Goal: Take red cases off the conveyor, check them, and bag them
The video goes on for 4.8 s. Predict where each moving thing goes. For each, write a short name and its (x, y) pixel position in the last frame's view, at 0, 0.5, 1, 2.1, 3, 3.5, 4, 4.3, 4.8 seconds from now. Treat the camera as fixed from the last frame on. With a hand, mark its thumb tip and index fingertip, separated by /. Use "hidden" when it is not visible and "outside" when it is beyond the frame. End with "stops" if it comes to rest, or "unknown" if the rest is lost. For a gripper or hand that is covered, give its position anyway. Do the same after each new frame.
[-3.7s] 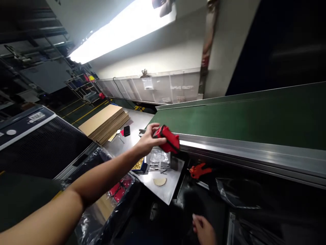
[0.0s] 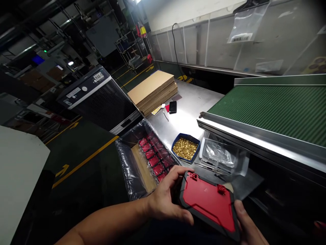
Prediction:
red and black plastic case: (209, 203) (206, 195) (209, 206) (229, 208) (228, 214) (220, 213) (195, 195) (182, 187) (174, 182)
left hand: (197, 240)/(193, 171) (186, 182)/(184, 167) (205, 193)/(224, 185) outside/(240, 178) (211, 171)/(223, 183) (208, 187)/(217, 181) (175, 162)/(198, 171) (160, 160)/(184, 166) (155, 158)/(175, 164)

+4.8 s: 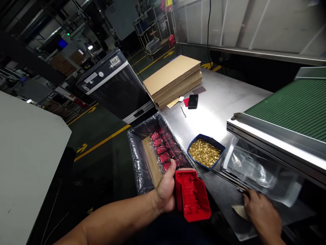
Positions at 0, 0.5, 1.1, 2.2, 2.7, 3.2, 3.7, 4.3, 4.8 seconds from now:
red and black plastic case: (192, 195) (201, 206) outside outside outside outside outside outside outside
small metal clippers: (246, 193) (265, 207) hidden hidden hidden hidden hidden hidden hidden
left hand: (170, 160)/(196, 173) (182, 165)/(209, 184) (211, 184)/(236, 211) (223, 201)/(240, 213) (221, 197)/(238, 200) (230, 199)/(241, 202) (229, 197)/(255, 216) (228, 200)/(261, 231) (207, 188)/(251, 231)
right hand: (245, 194)/(246, 193) (246, 198)/(241, 194) outside/(253, 239) outside/(254, 243) outside/(231, 228) outside/(247, 231) outside outside/(251, 244) outside

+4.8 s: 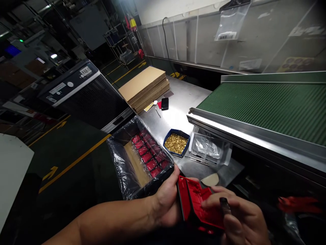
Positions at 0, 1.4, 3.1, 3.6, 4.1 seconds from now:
red and black plastic case: (200, 204) (207, 198) (173, 205) (172, 198) (217, 213)
small metal clippers: (225, 206) (240, 174) (195, 170) (198, 169) (198, 169)
orange-red air blow gun: (299, 204) (299, 204) (299, 204) (299, 204) (320, 215)
left hand: (172, 165)/(197, 182) (215, 220)/(195, 192) (172, 202)/(180, 184) (179, 173)/(179, 186) (236, 234)/(223, 202)
right hand: (228, 213)/(221, 201) (240, 173)/(227, 175) (195, 170)/(197, 169) (240, 192)/(237, 192) (290, 186)/(289, 186)

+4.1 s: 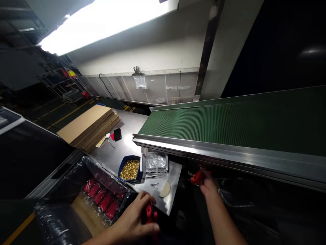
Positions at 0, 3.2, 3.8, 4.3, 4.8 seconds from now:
red and black plastic case: (150, 216) (113, 225) (164, 183) (163, 184) (166, 178)
left hand: (159, 225)/(156, 205) (108, 203)/(127, 203) (160, 171)/(161, 168) (158, 171)/(156, 166) (162, 167)/(159, 162)

